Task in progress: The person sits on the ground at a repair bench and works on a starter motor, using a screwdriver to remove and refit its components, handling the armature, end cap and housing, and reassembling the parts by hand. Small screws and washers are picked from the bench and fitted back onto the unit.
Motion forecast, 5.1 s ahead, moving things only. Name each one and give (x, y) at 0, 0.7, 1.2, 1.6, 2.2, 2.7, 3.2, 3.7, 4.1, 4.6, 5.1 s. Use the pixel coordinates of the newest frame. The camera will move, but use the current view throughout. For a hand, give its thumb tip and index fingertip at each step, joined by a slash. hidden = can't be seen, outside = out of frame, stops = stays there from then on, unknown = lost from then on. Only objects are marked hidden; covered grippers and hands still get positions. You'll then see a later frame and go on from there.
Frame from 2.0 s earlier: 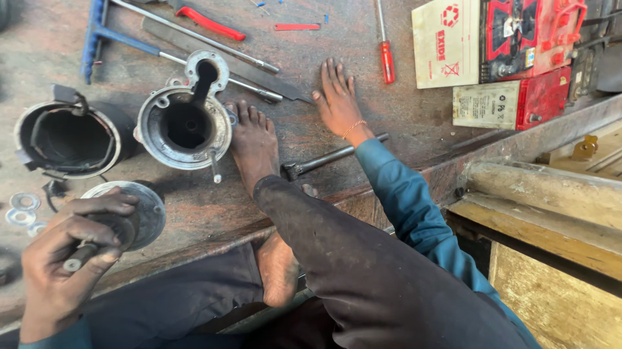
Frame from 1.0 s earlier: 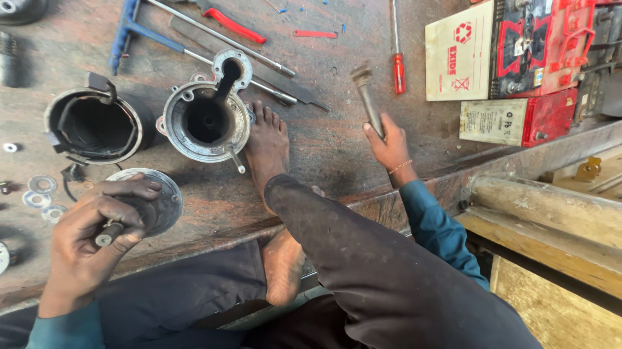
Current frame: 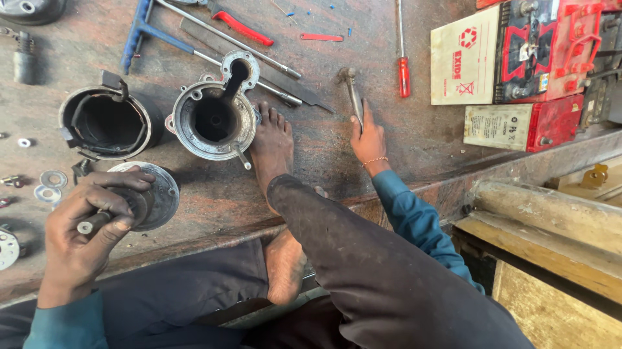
small metal hammer: (362, 120) (357, 129) (352, 131) (358, 119) stops
starter armature with round end plate: (131, 204) (121, 204) (130, 206) (135, 205) (146, 207) (201, 220) (212, 216) (215, 211) (221, 206) (216, 201) (216, 201)
tiny metal ring clip: hidden hidden hidden hidden hidden hidden (329, 144) (323, 155) (327, 154) (341, 130) (340, 121)
left hand: (138, 221)/(128, 220) (124, 220)/(114, 222) (133, 227)/(123, 226) (135, 227)/(123, 225) (152, 238)/(142, 229) (228, 280)/(239, 259) (245, 272)/(260, 256) (254, 245)/(269, 224) (279, 218)/(278, 204) (334, 130)/(335, 119) (335, 123)/(334, 113)
right hand: (357, 118)/(370, 97) (351, 133)/(361, 109) (346, 131)/(355, 108) (352, 125)/(364, 114) (294, 82)/(295, 74) (322, 124)/(323, 123) (332, 147)/(333, 146) (325, 157)/(326, 154) (328, 157)/(330, 150) (345, 132)/(346, 127) (350, 125)/(352, 119)

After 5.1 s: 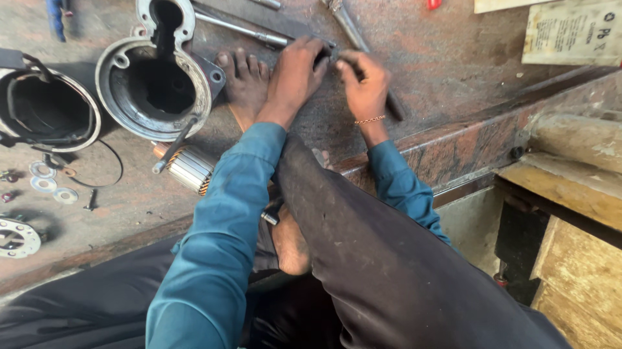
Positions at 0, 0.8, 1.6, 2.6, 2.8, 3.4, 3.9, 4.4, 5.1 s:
small metal hammer: (362, 47) (368, 113) (370, 108) (367, 115) (365, 115) (365, 110) (367, 98) (364, 105) (361, 119)
left hand: (326, 62)/(323, 49) (320, 57)/(314, 46) (322, 61)/(317, 50) (324, 61)/(315, 44) (325, 64)/(317, 46) (322, 63)/(311, 49) (318, 58)/(310, 49) (312, 58)/(311, 51) (325, 56)/(318, 37)
right hand: (345, 62)/(347, 53) (364, 104)/(366, 91) (364, 103)/(373, 84) (360, 107)/(364, 92) (359, 106)/(365, 90) (360, 104)/(365, 86) (362, 99)/(369, 75) (359, 108)/(367, 88) (360, 109)/(361, 95)

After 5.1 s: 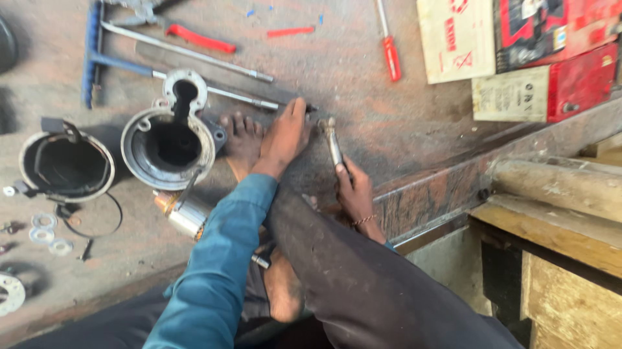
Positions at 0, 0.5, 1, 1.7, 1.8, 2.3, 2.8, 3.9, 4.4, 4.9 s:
small metal hammer: (342, 173) (342, 162) (349, 155) (347, 137) (343, 135) (344, 135) (342, 135) (343, 137) (352, 123) (338, 120)
left hand: (308, 123)/(302, 110) (304, 109)/(309, 95) (300, 86)/(302, 76) (299, 70)/(310, 57) (301, 70)/(310, 57) (298, 63)/(304, 53) (293, 61)/(302, 48) (293, 63)/(297, 55) (296, 67)/(300, 58) (298, 70)/(299, 58)
right hand: (339, 165)/(340, 154) (340, 159)/(339, 149) (347, 149)/(343, 139) (346, 130)/(342, 124) (344, 130)/(339, 124) (344, 127)/(341, 126) (343, 128)/(340, 125) (344, 126)/(335, 129) (349, 107)/(346, 99) (333, 107)/(336, 93)

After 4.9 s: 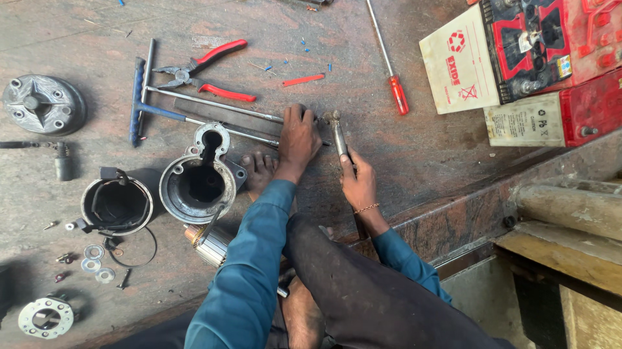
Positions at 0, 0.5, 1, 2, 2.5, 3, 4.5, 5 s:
small metal hammer: (347, 167) (345, 169) (347, 166) (347, 154) (352, 154) (348, 158) (347, 172) (348, 174)
left hand: (311, 127)/(311, 118) (311, 120)/(308, 113) (313, 115)/(310, 108) (313, 117)/(309, 112) (314, 117)/(309, 113) (315, 117)/(310, 113) (303, 103)/(305, 101) (302, 103)/(305, 101)
right hand: (342, 157)/(345, 144) (339, 160)/(342, 147) (342, 156)/(343, 145) (343, 144)/(350, 129) (349, 150)/(356, 132) (348, 148)/(354, 129) (347, 157)/(340, 151) (348, 158)/(341, 150)

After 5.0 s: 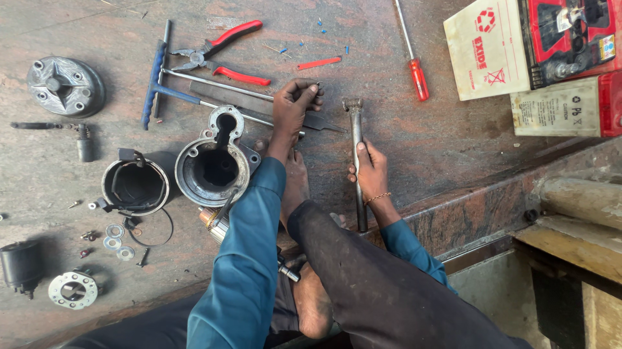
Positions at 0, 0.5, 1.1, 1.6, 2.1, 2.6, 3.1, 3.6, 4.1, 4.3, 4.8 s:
small metal hammer: (359, 160) (366, 149) (359, 147) (357, 146) (356, 147) (356, 151) (357, 152) (365, 148) (363, 145) stops
left hand: (314, 87)/(318, 86) (330, 105)/(325, 97) (327, 104)/(321, 96) (329, 103)/(321, 97) (327, 106)/(321, 96) (331, 111)/(323, 96) (330, 113)/(324, 98) stops
right hand: (359, 144)/(353, 136) (365, 139)/(363, 125) (354, 136)/(358, 122) (354, 134)/(360, 120) (352, 137)/(356, 122) (355, 143)/(360, 127) (356, 143)/(361, 126) (362, 139)/(365, 124) stops

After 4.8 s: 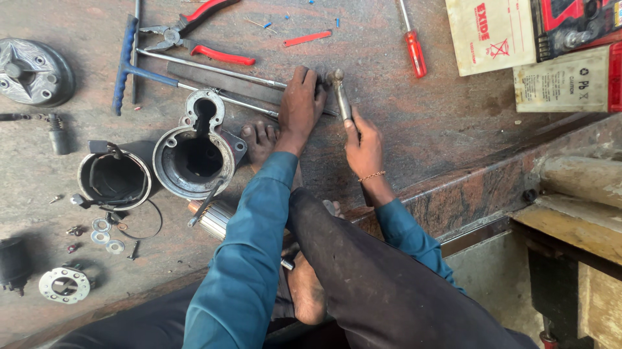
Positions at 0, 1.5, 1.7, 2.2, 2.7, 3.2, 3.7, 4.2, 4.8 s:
left hand: (323, 94)/(315, 80) (327, 78)/(333, 67) (329, 80)/(332, 74) (322, 84)/(322, 77) (320, 84)/(318, 77) stops

